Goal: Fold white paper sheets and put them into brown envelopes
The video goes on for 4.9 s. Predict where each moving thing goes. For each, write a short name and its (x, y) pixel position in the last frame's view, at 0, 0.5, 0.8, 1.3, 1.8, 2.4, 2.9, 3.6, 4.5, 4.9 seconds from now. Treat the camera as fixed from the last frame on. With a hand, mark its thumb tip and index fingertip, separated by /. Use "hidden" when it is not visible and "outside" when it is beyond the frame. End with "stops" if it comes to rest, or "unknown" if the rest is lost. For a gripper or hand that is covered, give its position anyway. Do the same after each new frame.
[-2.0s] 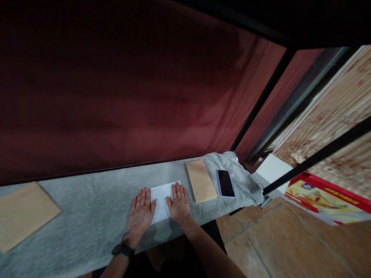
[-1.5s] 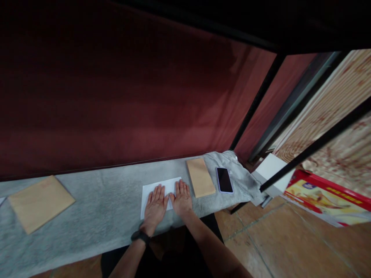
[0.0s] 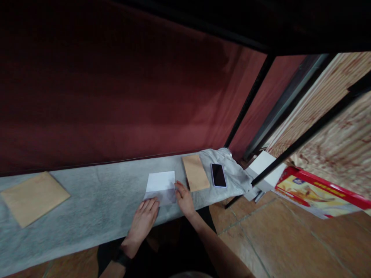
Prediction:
white paper sheet: (160, 190) (161, 193) (161, 197) (161, 195) (160, 194) (159, 198) (159, 198) (158, 198) (161, 184) (161, 184)
brown envelope: (35, 198) (35, 198) (35, 198) (35, 198) (35, 198) (35, 198) (35, 198) hidden (132, 200) (144, 204)
left hand: (157, 209)/(161, 205) (166, 197)/(167, 188) (155, 195)/(153, 185) (147, 219)/(154, 204) (143, 213)/(149, 208) (132, 207)/(148, 193) (132, 208)/(146, 196) unknown
right hand: (177, 191)/(174, 184) (169, 201)/(167, 193) (169, 201)/(167, 193) (177, 198)/(167, 193) (182, 203)/(171, 195) (169, 206)/(166, 197) (161, 225)/(160, 203) (165, 219)/(159, 204) (148, 204)/(146, 204) (160, 206)/(161, 205)

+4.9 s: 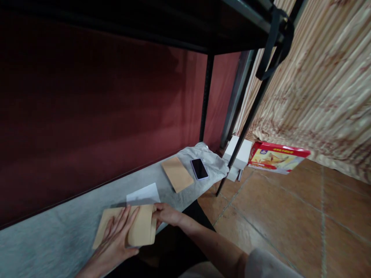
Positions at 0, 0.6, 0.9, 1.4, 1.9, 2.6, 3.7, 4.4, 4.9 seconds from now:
white paper sheet: (144, 198) (144, 198) (144, 198) (144, 198) (143, 214) (144, 213) (141, 207) (142, 205) (142, 209)
brown envelope: (126, 227) (130, 224) (126, 223) (124, 225) (84, 241) (76, 243) stops
left hand: (130, 247)/(136, 211) (142, 237)/(148, 206) (136, 236)/(141, 206) (125, 239)/(130, 210) (86, 256)/(92, 221) (142, 241)/(143, 222) (130, 223)/(115, 213) (140, 220)/(140, 209) (128, 231)/(118, 213)
right hand: (145, 221)/(147, 220) (156, 212)/(152, 212) (152, 213)/(148, 215) (150, 210)/(148, 212) (158, 210)/(160, 203) (161, 211)/(156, 205) (160, 202)/(160, 202) (147, 215)/(145, 205) (155, 208)/(153, 198)

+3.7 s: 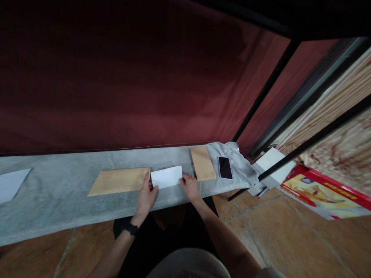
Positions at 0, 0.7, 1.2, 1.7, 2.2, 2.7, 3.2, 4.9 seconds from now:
brown envelope: (120, 181) (120, 181) (120, 181) (121, 182) (121, 188) (116, 193) (124, 190) (159, 180)
left hand: (156, 186)/(148, 173) (163, 187)/(165, 179) (152, 191)/(149, 174) (132, 192)/(138, 168) (138, 194)/(142, 171) (123, 204)/(127, 177) (131, 201)/(134, 176) (161, 191)/(170, 170)
right hand: (181, 180)/(181, 181) (169, 186)/(169, 177) (176, 184)/(177, 174) (145, 178)/(145, 178) (137, 179)/(138, 179) (176, 178)/(180, 172) (180, 178)/(180, 177) unknown

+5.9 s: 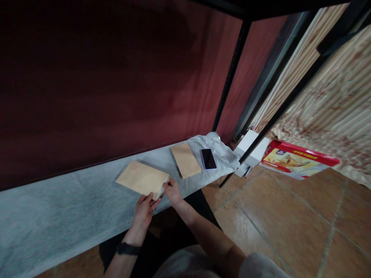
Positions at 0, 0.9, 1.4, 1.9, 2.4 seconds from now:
left hand: (154, 195)/(151, 194) (152, 171)/(151, 163) (154, 188)/(157, 179) (149, 203)/(148, 197) (144, 198)/(142, 193)
right hand: (162, 183)/(160, 183) (159, 192)/(154, 189) (158, 192)/(154, 188) (158, 197)/(156, 191) (150, 209)/(147, 196)

